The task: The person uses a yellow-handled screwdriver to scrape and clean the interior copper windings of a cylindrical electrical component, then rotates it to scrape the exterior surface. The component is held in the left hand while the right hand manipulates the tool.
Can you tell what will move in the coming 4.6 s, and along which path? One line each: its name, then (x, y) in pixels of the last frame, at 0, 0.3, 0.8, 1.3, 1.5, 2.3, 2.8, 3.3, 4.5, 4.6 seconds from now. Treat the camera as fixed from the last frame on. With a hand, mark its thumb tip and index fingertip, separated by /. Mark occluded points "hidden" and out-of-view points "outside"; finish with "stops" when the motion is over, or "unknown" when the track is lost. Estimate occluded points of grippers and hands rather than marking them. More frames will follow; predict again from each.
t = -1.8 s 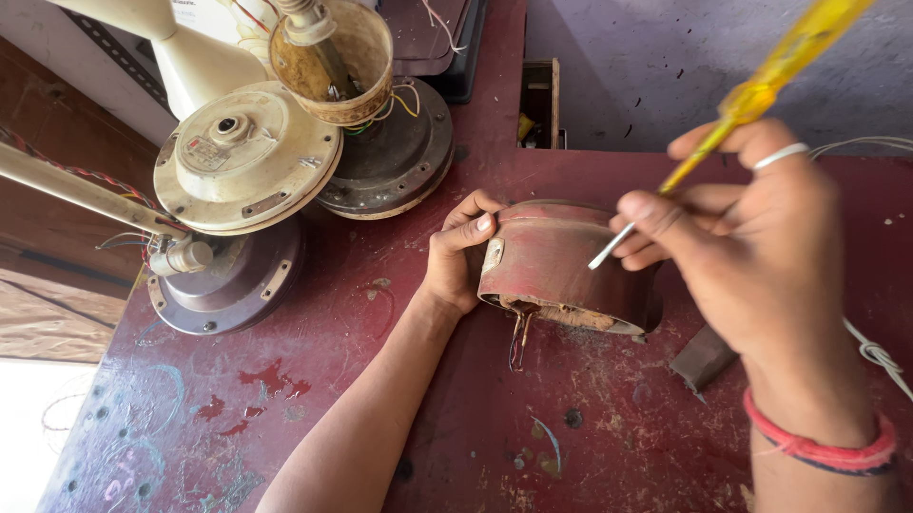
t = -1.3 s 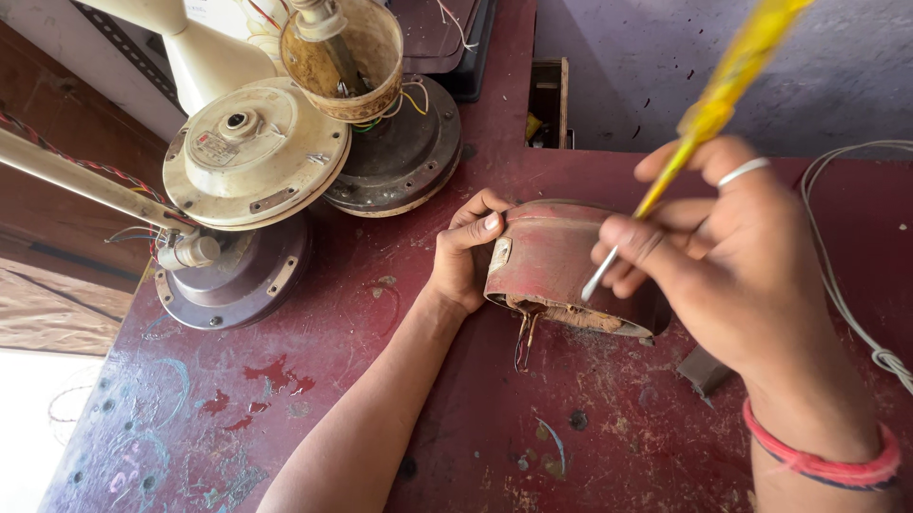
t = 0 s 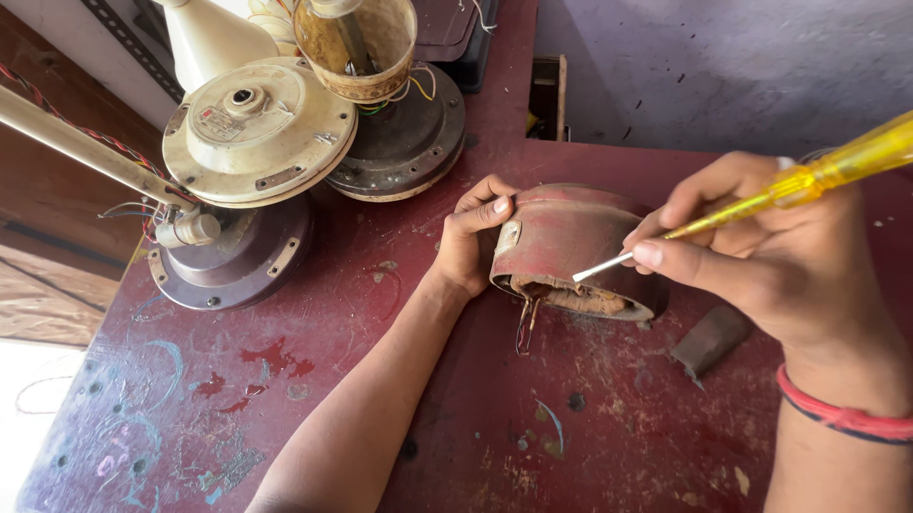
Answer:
yellow-handled screwdriver: (795, 187) (827, 273) (862, 324) (836, 344) (848, 342) (866, 347) (878, 343) (873, 347) (842, 349) (867, 348)
right hand: (656, 249)/(665, 237) (653, 280)/(649, 268) (667, 297)/(675, 292) (655, 302)/(663, 300) (654, 301)/(665, 298) (653, 297)/(668, 303) (658, 298)/(671, 302) (660, 302)/(675, 309) (644, 295)/(659, 298) (647, 290)/(663, 297)

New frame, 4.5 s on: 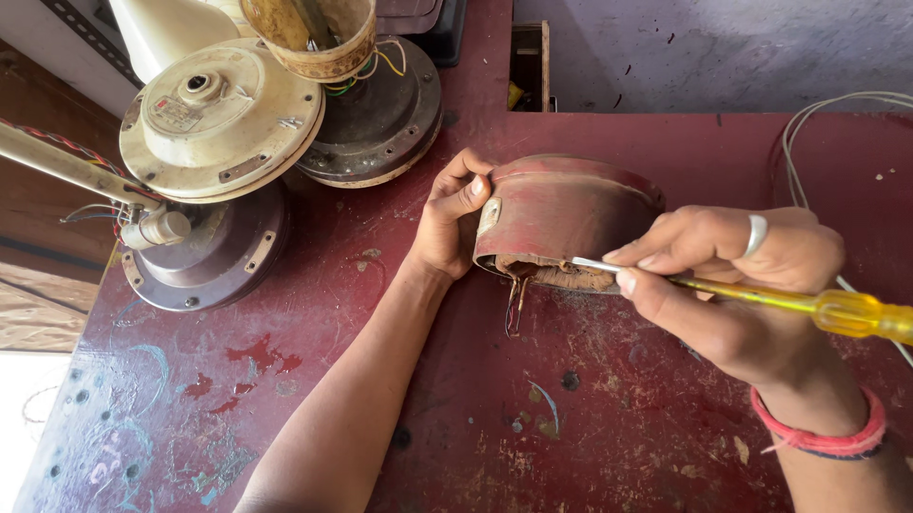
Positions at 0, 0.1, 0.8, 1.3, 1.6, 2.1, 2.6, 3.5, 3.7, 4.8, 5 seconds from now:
yellow-handled screwdriver: (845, 312) (871, 309) (827, 316) (862, 310) (863, 313) (835, 309) (866, 297) (831, 321) (856, 315) (862, 295) (861, 305)
right hand: (637, 268)/(653, 270) (640, 263)/(656, 268) (628, 270)/(645, 275) (630, 268)/(643, 271) (630, 266)/(644, 273) (638, 269)/(650, 268) (660, 266)/(671, 271) (646, 272)/(660, 274) (643, 267)/(651, 267) (658, 270)/(662, 266) (656, 267)/(659, 264)

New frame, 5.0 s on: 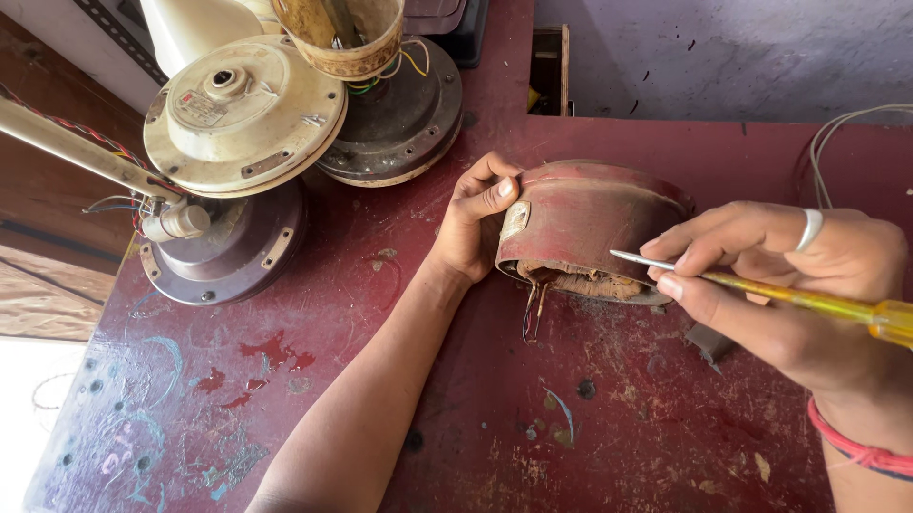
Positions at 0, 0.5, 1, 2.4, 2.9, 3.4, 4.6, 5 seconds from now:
yellow-handled screwdriver: (893, 322) (868, 333) (887, 323) (833, 309) outside outside outside outside
red cylindrical motor housing with copper windings: (591, 231) (591, 229) (590, 229) (585, 233) (596, 233) (591, 239) (608, 187) (626, 197)
left hand: (512, 181)/(514, 177) (511, 181)/(515, 179) (510, 181)/(514, 179) (509, 182)/(515, 179) (518, 183)/(521, 180) (514, 191)/(518, 188) (572, 116)/(568, 88) (628, 211)/(658, 73)
right hand: (676, 276)/(680, 273) (653, 270)/(667, 265) (638, 264)/(650, 264) (645, 268)/(646, 260) (754, 228)/(758, 212) (744, 152)/(732, 167) (734, 84)/(734, 71) (775, 51)/(759, 52)

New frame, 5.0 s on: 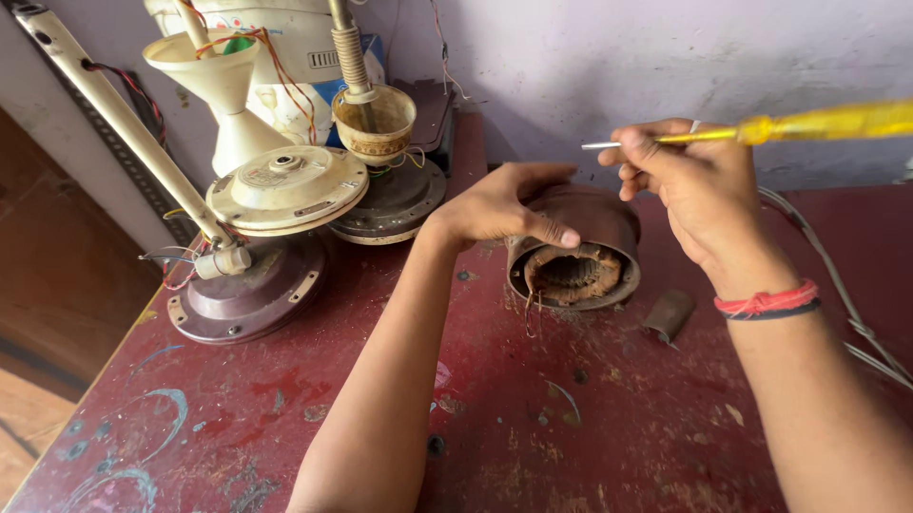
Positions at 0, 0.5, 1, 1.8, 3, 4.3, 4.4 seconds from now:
yellow-handled screwdriver: (756, 131) (766, 191) (743, 196) (713, 163) (741, 164) (702, 167) (707, 164)
red cylindrical motor housing with copper windings: (573, 245) (554, 250) (527, 267) stops
left hand: (578, 245)/(574, 168) (542, 195)/(537, 193) (537, 187)/(560, 207) (531, 194)/(564, 196) (542, 197)/(571, 205) stops
right hand: (635, 137)/(627, 141) (669, 181)/(648, 203) (633, 192)/(619, 210) (618, 211)/(610, 233) (625, 210)/(620, 228) (601, 223)/(605, 246) (603, 221)/(604, 241)

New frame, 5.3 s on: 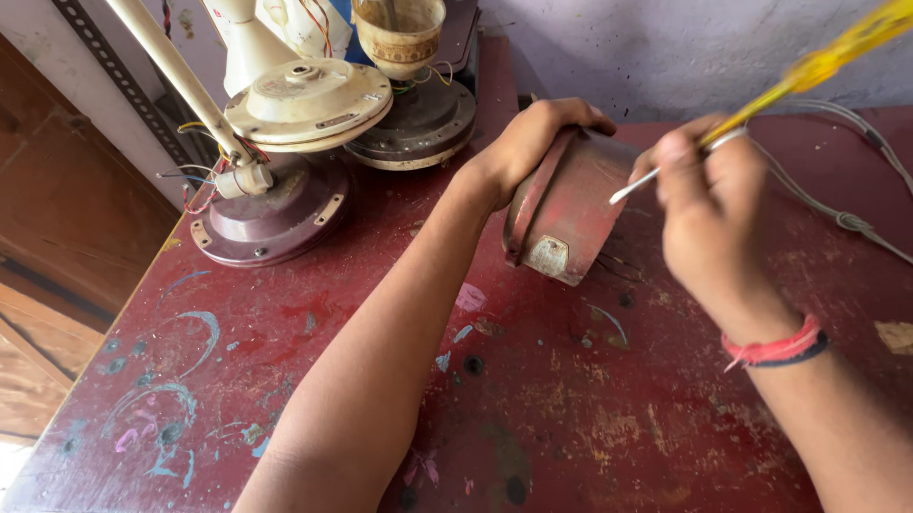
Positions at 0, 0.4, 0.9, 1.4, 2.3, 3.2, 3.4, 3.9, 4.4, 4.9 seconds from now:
yellow-handled screwdriver: (810, 71) (791, 64) (731, 101) (751, 91) (758, 76) (598, 335) (602, 334) (656, 291) (697, 262) (727, 270)
right hand: (665, 145)/(660, 165) (655, 141)/(654, 172) (614, 176)/(619, 190) (626, 168)/(632, 180) (633, 167)/(636, 189) (577, 247)/(581, 235) (573, 241)/(583, 231) (594, 208)/(597, 195) (618, 190)/(616, 186) (613, 190)/(621, 195)

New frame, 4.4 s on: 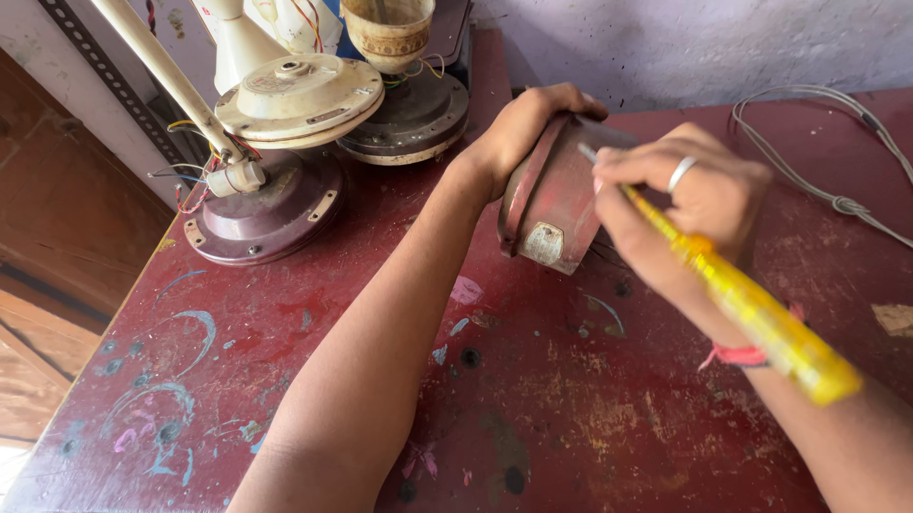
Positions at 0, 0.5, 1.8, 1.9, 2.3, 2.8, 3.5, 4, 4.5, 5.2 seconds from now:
yellow-handled screwdriver: (692, 249) (722, 257) (710, 247) (710, 246) (706, 224) (713, 242) (721, 211) (716, 232) (738, 196) (743, 162)
right hand: (611, 179)/(609, 175) (607, 179)/(615, 184) (633, 172)/(628, 176) (635, 171)/(637, 174) (634, 157)/(639, 169) (621, 172)/(624, 181) (618, 165)/(618, 167) (611, 187)/(608, 185) (623, 167)/(619, 156) (624, 164)/(624, 158)

